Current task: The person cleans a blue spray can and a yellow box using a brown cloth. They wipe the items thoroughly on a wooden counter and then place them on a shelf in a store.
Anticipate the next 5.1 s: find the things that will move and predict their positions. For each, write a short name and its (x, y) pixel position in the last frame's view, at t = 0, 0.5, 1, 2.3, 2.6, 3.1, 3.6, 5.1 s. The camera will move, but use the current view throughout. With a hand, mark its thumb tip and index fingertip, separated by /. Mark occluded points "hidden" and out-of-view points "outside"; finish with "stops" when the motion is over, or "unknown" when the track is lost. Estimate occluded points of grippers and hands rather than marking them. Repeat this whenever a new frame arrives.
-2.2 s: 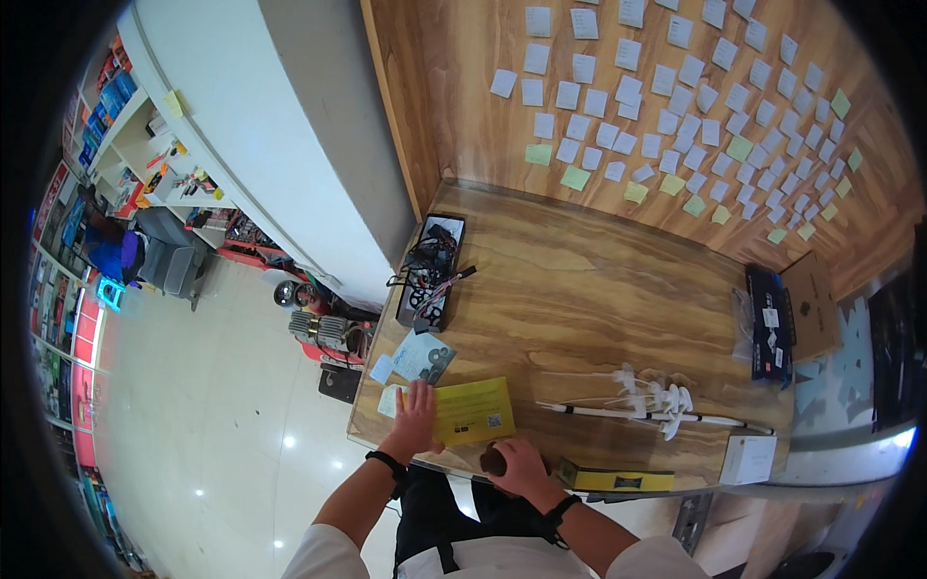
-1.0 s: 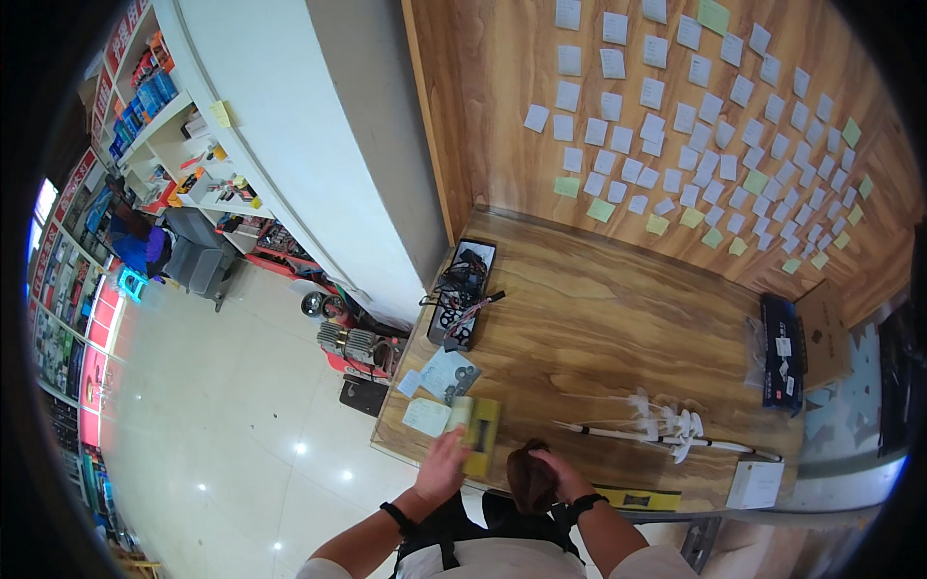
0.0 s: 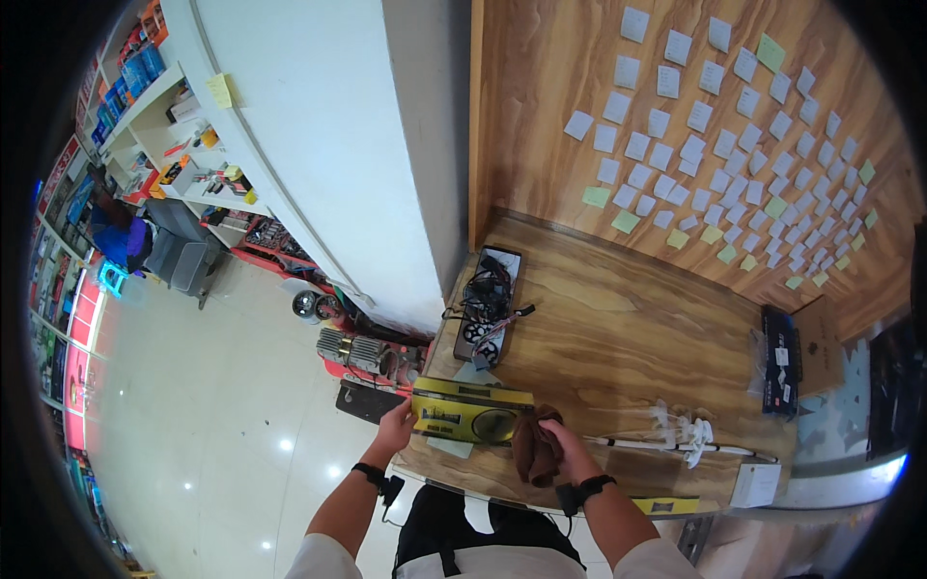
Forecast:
yellow box: (471, 413) (477, 389) stops
yellow box: (663, 505) (663, 505) (663, 505) (545, 477) (527, 461) (534, 449) (531, 451) (526, 465)
brown cloth: (536, 446) (538, 447) (560, 485) (608, 492) (589, 486) (491, 449) (492, 458) (550, 457)
left hand: (422, 413)/(421, 393) (431, 391)/(429, 369) (477, 462)/(468, 455) (499, 481)/(478, 460) (483, 451)/(474, 437) (489, 481)/(480, 480) (495, 490)/(493, 478) (498, 481)/(497, 429)
right hand: (547, 418)/(539, 417) (538, 423)/(540, 409) (561, 469)/(554, 450) (608, 476)/(595, 458) (582, 471)/(575, 453) (489, 460)/(485, 432) (493, 487)/(475, 462) (546, 475)/(539, 451)

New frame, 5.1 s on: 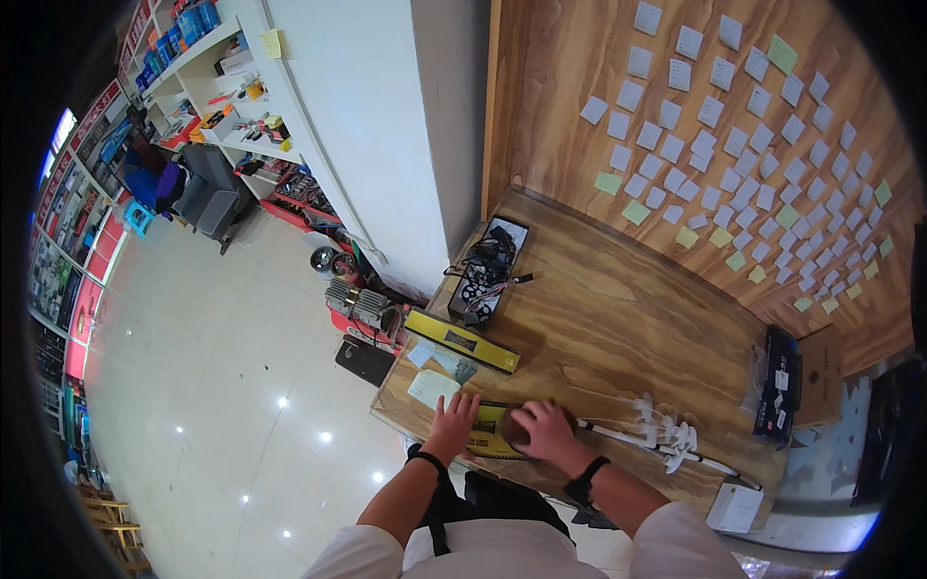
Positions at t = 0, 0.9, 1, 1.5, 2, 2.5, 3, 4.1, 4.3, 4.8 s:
yellow box: (497, 431) (503, 425) (500, 428) (488, 438) (485, 438) (490, 433) (492, 418) (476, 413) stops
brown cloth: (521, 427) (547, 458) (550, 444) (524, 449) (455, 429) (442, 417) (444, 415) (524, 414) (530, 415) (576, 433)
left hand: (468, 446)/(475, 392) (466, 436)/(470, 396) (461, 429)/(468, 401) (455, 451)/(451, 425) (442, 429)/(442, 399) (438, 421)/(438, 398) (444, 429)/(438, 402) (442, 425)/(429, 394) (438, 423)/(427, 391) (503, 430)/(514, 392)
right hand: (515, 445)/(511, 419) (535, 470)/(548, 441) (536, 458)/(552, 428) (515, 464)/(521, 433) (453, 443)/(437, 420) (423, 457)/(417, 425) (428, 446)/(421, 418) (519, 441)/(513, 417) (527, 438)/(525, 415) (559, 445)/(575, 423)

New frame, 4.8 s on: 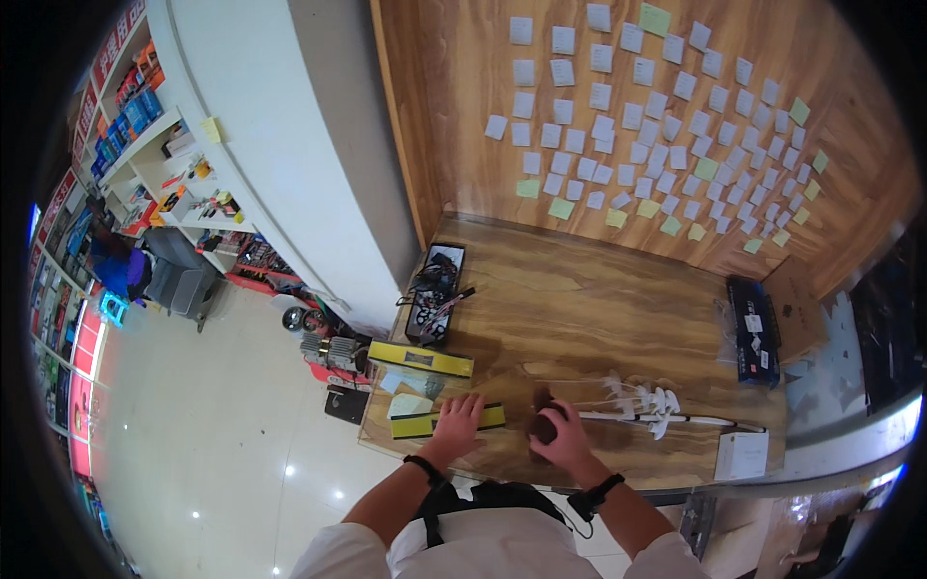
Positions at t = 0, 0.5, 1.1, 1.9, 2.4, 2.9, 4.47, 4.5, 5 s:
yellow box: (446, 421) (469, 410) (434, 415) (414, 422) (403, 424) (413, 426) (465, 429) (465, 430) (449, 427)
brown cloth: (545, 420) (524, 407) (376, 415) (417, 412) (405, 423) (501, 422) (404, 414) (406, 416) (502, 426)
left hand: (480, 433)/(480, 395) (449, 432)/(434, 392) (407, 444)/(403, 414) (405, 437)/(394, 405) (401, 437)/(396, 411) (425, 447)/(412, 396) (413, 431)/(413, 410) stops
right hand: (532, 434)/(541, 410) (511, 432)/(517, 401) (377, 444)/(367, 418) (410, 434)/(407, 409) (410, 440)/(406, 419) (497, 441)/(506, 419) (407, 440)/(405, 418) (409, 441)/(406, 419) (495, 444)/(495, 422)

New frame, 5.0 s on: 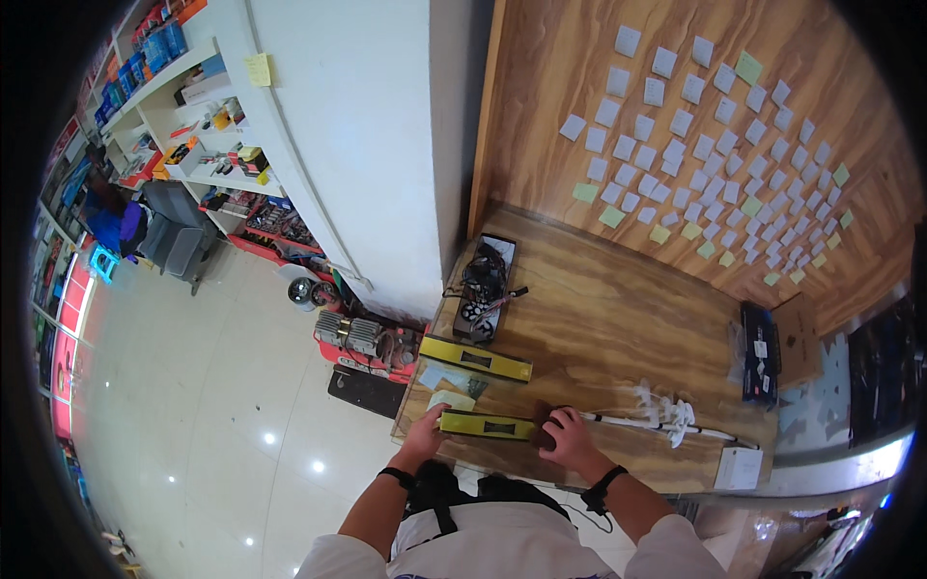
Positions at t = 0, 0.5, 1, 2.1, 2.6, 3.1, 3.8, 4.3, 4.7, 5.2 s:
yellow box: (491, 427) (505, 427) (484, 421) (531, 410) (536, 411) (512, 414) (528, 416) (482, 425) (456, 414) (475, 400)
brown cloth: (549, 430) (454, 419) (556, 438) (624, 430) (503, 436) (567, 428) (595, 456) (544, 434) (535, 424) (535, 424)
left hand: (450, 430)/(449, 404) (450, 426)/(450, 403) (448, 430)/(442, 398) (508, 425)/(501, 389) (500, 432)/(504, 408) (497, 427)/(488, 392) (535, 436)/(548, 393) (453, 444)/(432, 410) (418, 427)/(405, 394) (429, 404)/(424, 366)
right hand: (540, 446)/(543, 425) (458, 446)/(453, 420) (538, 447)/(541, 423) (588, 425)/(603, 402) (486, 438)/(484, 415) (541, 424)/(547, 404) (574, 459)/(582, 438) (526, 450)/(529, 428) (504, 442)/(528, 404) (506, 422)/(530, 393)

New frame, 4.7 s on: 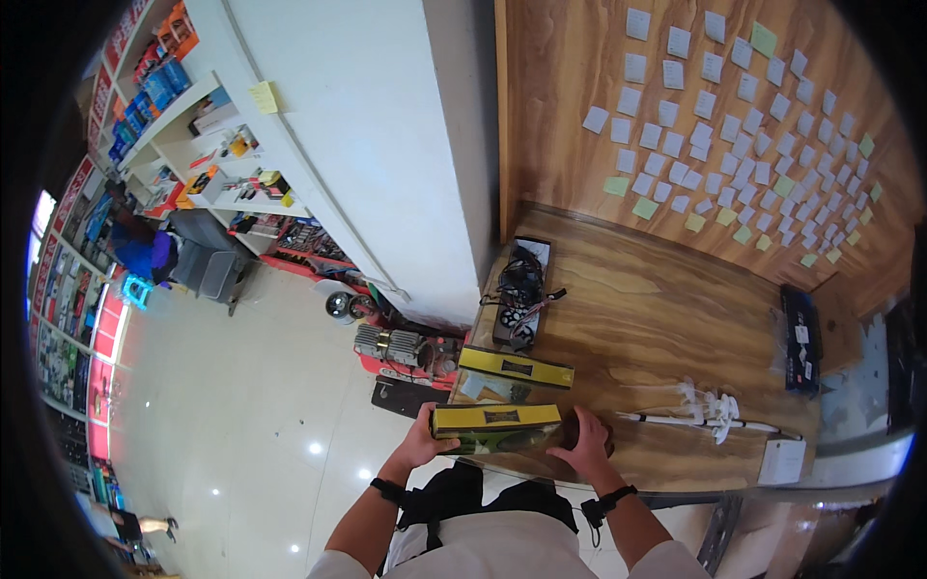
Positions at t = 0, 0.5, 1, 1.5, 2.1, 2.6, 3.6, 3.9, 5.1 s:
yellow box: (516, 369) (516, 369) (516, 369) (518, 373) (518, 377) (513, 376) (499, 399) (463, 390) (463, 382)
yellow box: (497, 424) (516, 408) (514, 405) (513, 407) (514, 410) (509, 409) (503, 425) (501, 486) (500, 451)
left hand: (459, 439)/(445, 407) (470, 414)/(464, 376) (473, 410)/(465, 355) (474, 408)/(466, 369) (475, 410)/(467, 368) (472, 416)/(459, 362) (498, 441)/(509, 388) (505, 467)/(505, 427) (463, 420)/(470, 363)
right hand: (547, 448)/(570, 408) (548, 428)/(571, 398) (556, 421)/(585, 382) (538, 376)/(574, 363) (590, 379)/(597, 384) (586, 374)/(591, 382) (558, 457)/(563, 441) (515, 464)/(529, 415) (533, 463)/(534, 431)

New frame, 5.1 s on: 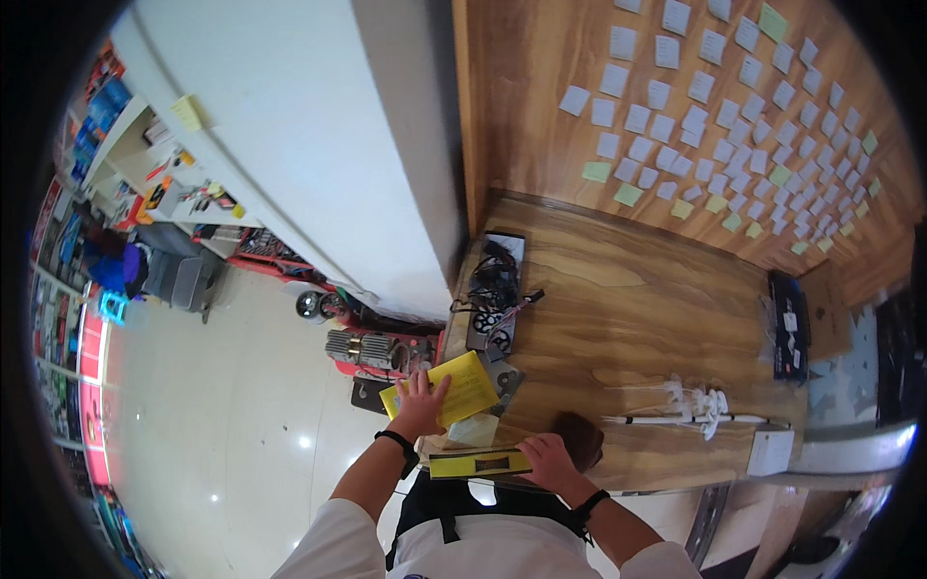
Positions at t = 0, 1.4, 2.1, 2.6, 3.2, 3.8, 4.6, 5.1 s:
yellow box: (442, 392) (494, 425) (441, 445) (238, 397) (84, 234) (105, 73) (133, 56) (131, 56)
yellow box: (485, 463) (496, 454) (452, 479) (246, 436) (81, 292) (98, 118) (122, 92) (122, 93)
left hand: (445, 430)/(448, 371) (436, 465)/(418, 419) (408, 505)/(381, 465) (215, 481)/(191, 437) (77, 312)/(77, 280) (88, 128)/(98, 114) (126, 113)/(112, 105) (127, 114)/(112, 106)
right hand: (520, 473)/(519, 442) (557, 454)/(567, 394) (496, 486)/(494, 443) (321, 443)/(318, 410) (107, 288)/(116, 255) (123, 84)/(136, 67) (148, 67)/(164, 48) (146, 69)/(160, 52)

